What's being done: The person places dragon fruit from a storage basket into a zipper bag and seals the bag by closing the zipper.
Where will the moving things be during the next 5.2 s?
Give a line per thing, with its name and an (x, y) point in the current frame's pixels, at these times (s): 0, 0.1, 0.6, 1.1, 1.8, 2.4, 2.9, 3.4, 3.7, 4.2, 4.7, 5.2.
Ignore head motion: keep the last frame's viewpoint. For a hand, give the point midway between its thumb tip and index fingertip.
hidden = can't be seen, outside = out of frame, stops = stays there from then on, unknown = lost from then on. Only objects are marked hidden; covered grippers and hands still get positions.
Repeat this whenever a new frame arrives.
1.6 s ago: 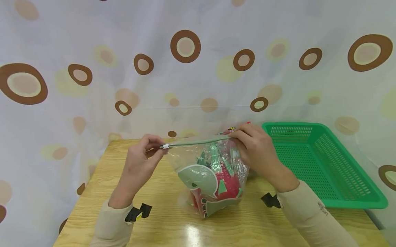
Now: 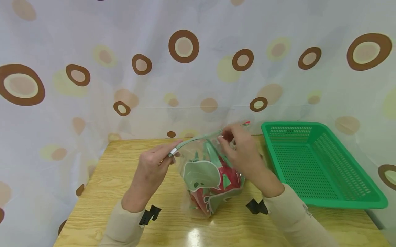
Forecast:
clear zipper bag with green dinosaur print, holding dragon fruit: (209, 176) (209, 176) (209, 176) (210, 176) (209, 176) (208, 176) (206, 175) (205, 175) (204, 175) (202, 176) (200, 174) (199, 174)
left hand: (186, 147) (186, 146) (184, 145) (185, 145) (185, 146) (185, 148) (183, 149) (181, 151) (179, 152) (174, 152) (168, 151) (167, 149)
right hand: (222, 138) (214, 145) (186, 155) (183, 156) (189, 152) (197, 145) (206, 142) (215, 139) (222, 136) (230, 133) (243, 130) (238, 138)

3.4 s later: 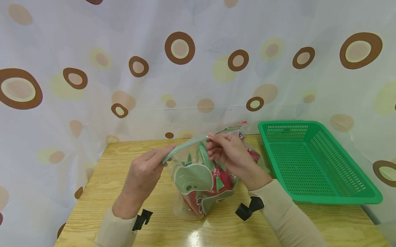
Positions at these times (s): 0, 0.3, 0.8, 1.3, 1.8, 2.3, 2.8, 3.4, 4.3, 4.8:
clear zipper bag with green dinosaur print, holding dragon fruit: (203, 175) (202, 175) (200, 175) (198, 174) (197, 174) (196, 172) (194, 170) (186, 165) (185, 170) (186, 171)
left hand: (178, 152) (177, 152) (172, 153) (166, 152) (165, 150) (164, 148) (182, 168) (195, 180) (177, 166) (178, 167)
right hand: (212, 138) (219, 136) (227, 133) (239, 130) (235, 138) (221, 167) (214, 169) (205, 172) (198, 153) (199, 155)

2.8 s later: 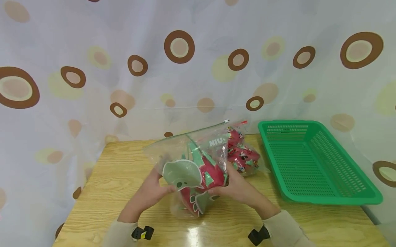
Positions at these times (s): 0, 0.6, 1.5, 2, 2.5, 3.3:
clear zipper bag with green dinosaur print, holding dragon fruit: (194, 170) (185, 165) (184, 170) (185, 171) (184, 168) (184, 165)
left hand: (182, 168) (195, 180) (177, 166) (177, 167) (174, 157) (196, 174)
right hand: (214, 169) (205, 173) (198, 153) (199, 155) (201, 155) (203, 170)

